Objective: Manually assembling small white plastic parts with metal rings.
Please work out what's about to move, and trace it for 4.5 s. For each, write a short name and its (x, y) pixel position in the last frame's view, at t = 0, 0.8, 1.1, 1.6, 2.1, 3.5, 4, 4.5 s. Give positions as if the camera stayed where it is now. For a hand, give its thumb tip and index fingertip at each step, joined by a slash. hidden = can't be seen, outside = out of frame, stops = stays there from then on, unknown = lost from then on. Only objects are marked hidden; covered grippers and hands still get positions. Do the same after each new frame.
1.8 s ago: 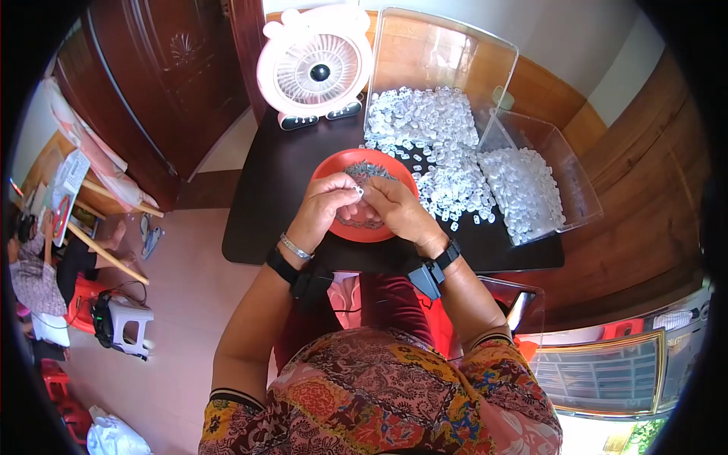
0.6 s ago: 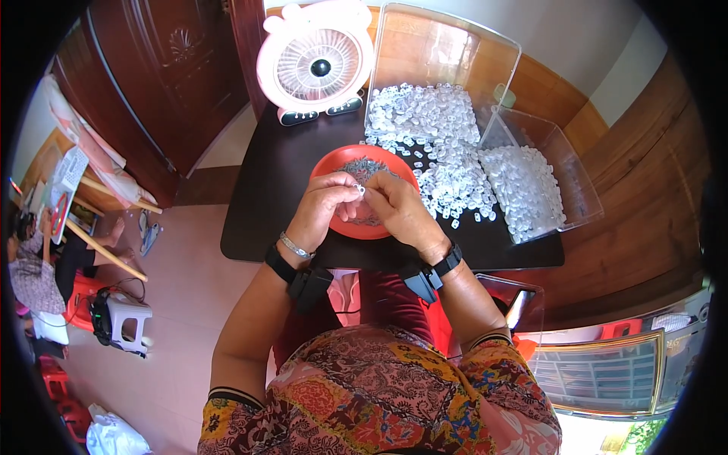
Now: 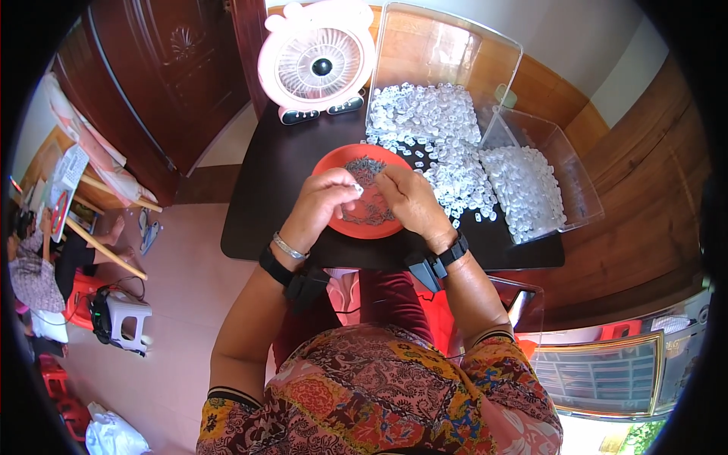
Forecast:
small white plastic clip: (358, 189) (328, 186) (331, 200) (334, 206) (332, 244) (350, 228) (345, 233) (326, 233)
thin metal pin: hidden hidden hidden hidden hidden (353, 221) (342, 224) (331, 227)
left hand: (352, 189)/(355, 194) (325, 189)/(327, 194) (329, 201)/(329, 206) (332, 207)/(329, 213) (327, 247)/(326, 247) (348, 232)/(344, 239) (346, 238)/(337, 245) (323, 235)/(323, 245)
right hand: (380, 179)/(384, 184) (388, 175)/(382, 164) (374, 186)/(371, 182) (357, 189)/(357, 185) (344, 225)/(343, 219) (356, 218)/(356, 224) (350, 229)/(355, 231) (411, 185)/(409, 183)

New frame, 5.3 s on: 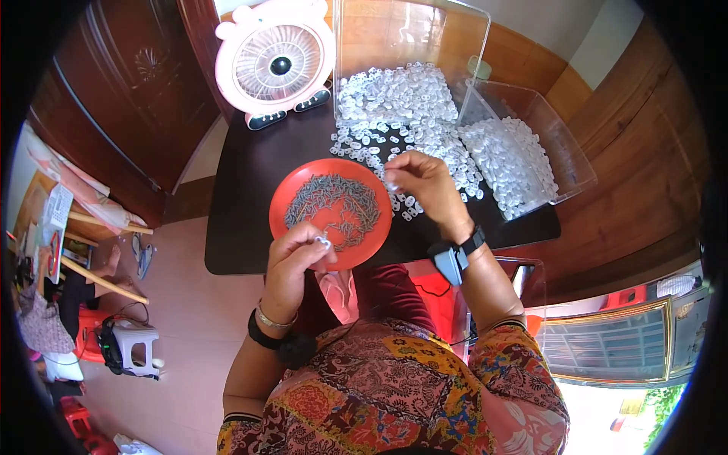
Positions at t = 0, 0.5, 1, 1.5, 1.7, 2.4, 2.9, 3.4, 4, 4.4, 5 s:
small white plastic clip: (323, 242) (309, 244) (312, 252) (319, 250) (321, 252) (324, 254) (324, 247) (328, 254) (328, 263) (329, 272) (384, 192)
white oval plastic shell: (391, 185) (316, 235) (321, 237) (326, 233) (326, 237) (325, 244) (323, 244) (328, 251) (328, 262) (329, 271) (384, 192)
left hand: (319, 243)/(324, 253) (302, 246)/(312, 250) (305, 251)/(313, 259) (314, 252)/(316, 264) (316, 254)/(317, 266) (322, 255)/(322, 265) (318, 252)/(330, 258) (315, 245)/(334, 248) (314, 259)/(326, 276) (315, 267)/(318, 287) (312, 263)/(325, 274)
right hand: (388, 175)/(386, 171) (332, 240)/(318, 231) (327, 239)/(315, 227) (332, 226)/(327, 224) (332, 230)/(326, 227) (333, 242)/(327, 237) (329, 262)/(322, 243) (328, 265)/(317, 242) (323, 276)/(322, 259) (322, 287)/(321, 261) (380, 205)/(388, 182)

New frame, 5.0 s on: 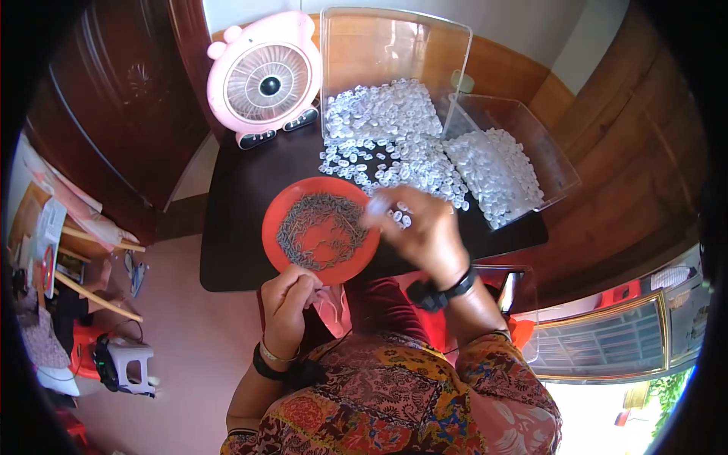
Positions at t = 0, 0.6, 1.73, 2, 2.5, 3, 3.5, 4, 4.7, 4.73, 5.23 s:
small white plastic clip: hidden hidden (370, 204) (340, 245) (330, 275) (320, 269) (311, 263) (302, 257) (270, 266) (270, 266) (278, 269)
left hand: (307, 278)/(319, 288) (311, 279)/(321, 290) (318, 271)/(326, 279) (323, 268)/(334, 267) (334, 279)/(339, 281) (323, 259)/(338, 267) (322, 258)/(335, 265) (304, 264)/(312, 271) (266, 266)/(282, 275) (267, 266)/(282, 275) (272, 269)/(290, 278)
right hand: (372, 220)/(379, 198) (393, 199)/(394, 194) (377, 201)/(371, 205) (347, 240)/(344, 246) (324, 268)/(329, 267) (336, 268)/(322, 254) (332, 259)/(315, 250) (334, 236)/(329, 221) (333, 221)/(334, 216) (331, 222)/(331, 218) (319, 226)/(318, 219)

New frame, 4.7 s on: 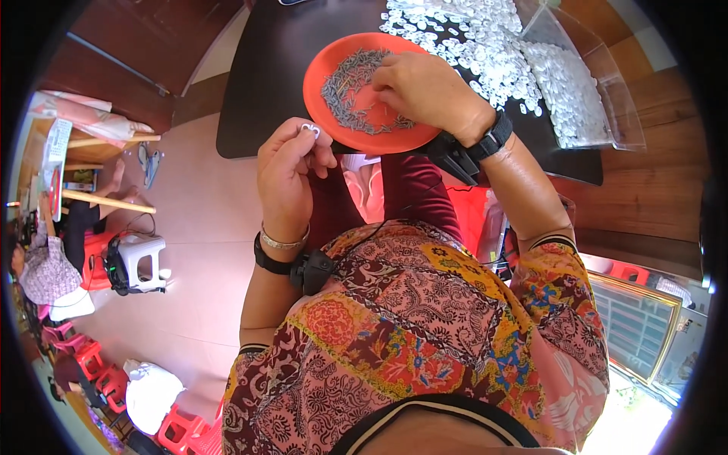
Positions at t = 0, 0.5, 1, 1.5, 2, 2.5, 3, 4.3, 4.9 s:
small white plastic clip: (311, 130) (321, 133) (341, 134) (365, 139) (369, 142) (369, 144) (370, 145) (352, 152) (361, 122)
white oval plastic shell: hidden hidden hidden hidden hidden hidden hidden (471, 80) (400, 107)
thin metal pin: hidden hidden (379, 83) (376, 128) (372, 136) (372, 138) (373, 141) (359, 147) (370, 117)
left hand: (306, 129)/(325, 141) (313, 133)/(335, 147) (337, 134)/(355, 151) (364, 145)/(373, 155) (368, 145)/(375, 158) (369, 147)/(373, 162) (369, 148)/(375, 162) (351, 155)/(358, 168) (360, 126)/(368, 141)
right hand: (388, 90)/(388, 85) (374, 92)/(372, 85) (392, 79)/(385, 73) (388, 118)/(386, 129) (378, 129)/(381, 137) (376, 132)/(378, 137) (376, 136)/(383, 139) (476, 81)/(477, 78) (411, 111)/(399, 94)

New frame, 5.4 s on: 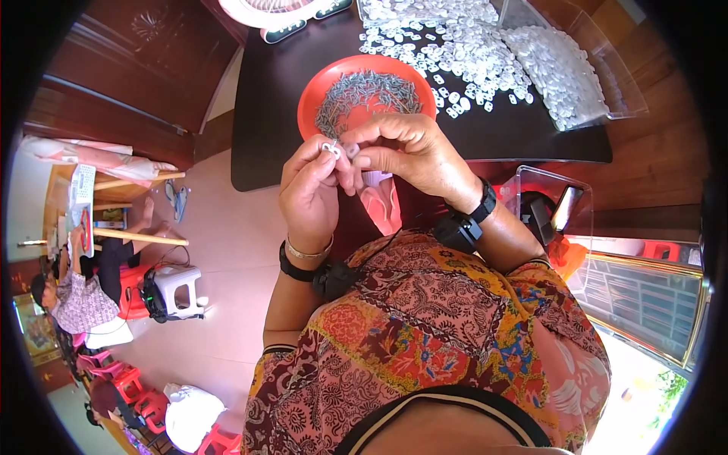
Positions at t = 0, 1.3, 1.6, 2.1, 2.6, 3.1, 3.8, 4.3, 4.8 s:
small white plastic clip: (331, 149) hidden (349, 153) (344, 150) (354, 157) (355, 164) (357, 165) hidden hidden
white oval plastic shell: (351, 149) (357, 139) (356, 142) (346, 144) (355, 155) (357, 163) (357, 163) hidden hidden
right hand: (361, 155)/(350, 149) (365, 138)/(354, 130) (363, 142)/(353, 136) (360, 157)/(351, 145) (369, 169)/(354, 152) (356, 180)/(349, 152) (358, 176)/(356, 159) (532, 15)/outside (457, 87)/(456, 77)

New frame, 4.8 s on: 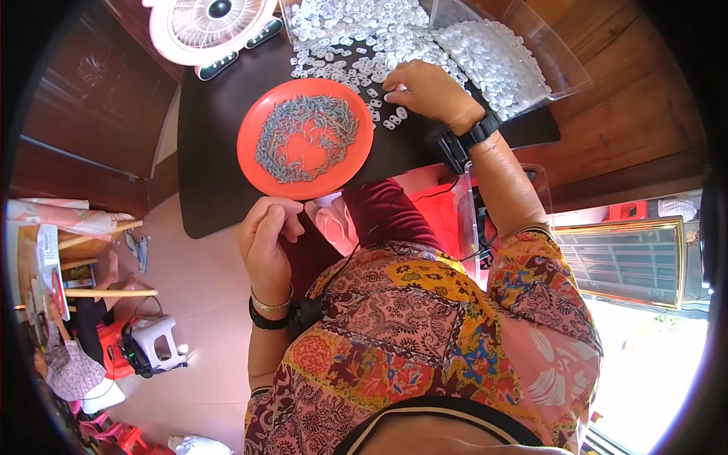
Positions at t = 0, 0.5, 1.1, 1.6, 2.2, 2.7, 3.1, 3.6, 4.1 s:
small white plastic clip: hidden hidden (320, 204) (304, 208) (283, 206) (278, 209) (278, 207) (286, 196) (295, 195)
thin metal pin: hidden hidden hidden hidden hidden hidden hidden (299, 136) (293, 189)
left hand: (270, 206)/(296, 209) (277, 206)/(300, 209) (312, 199)/(330, 205) (295, 206)/(311, 211) (283, 212)/(291, 221) (276, 214)/(285, 224) (275, 211)/(285, 222) (282, 199)/(292, 208) (292, 198)/(299, 209)
right hand: (391, 97)/(389, 87) (377, 94)/(380, 89) (333, 199)/(335, 193) (314, 211)/(301, 202) (321, 150)/(309, 145) (312, 154)/(303, 154) (312, 138)/(307, 131) (315, 133)/(306, 137) (295, 184)/(301, 190)

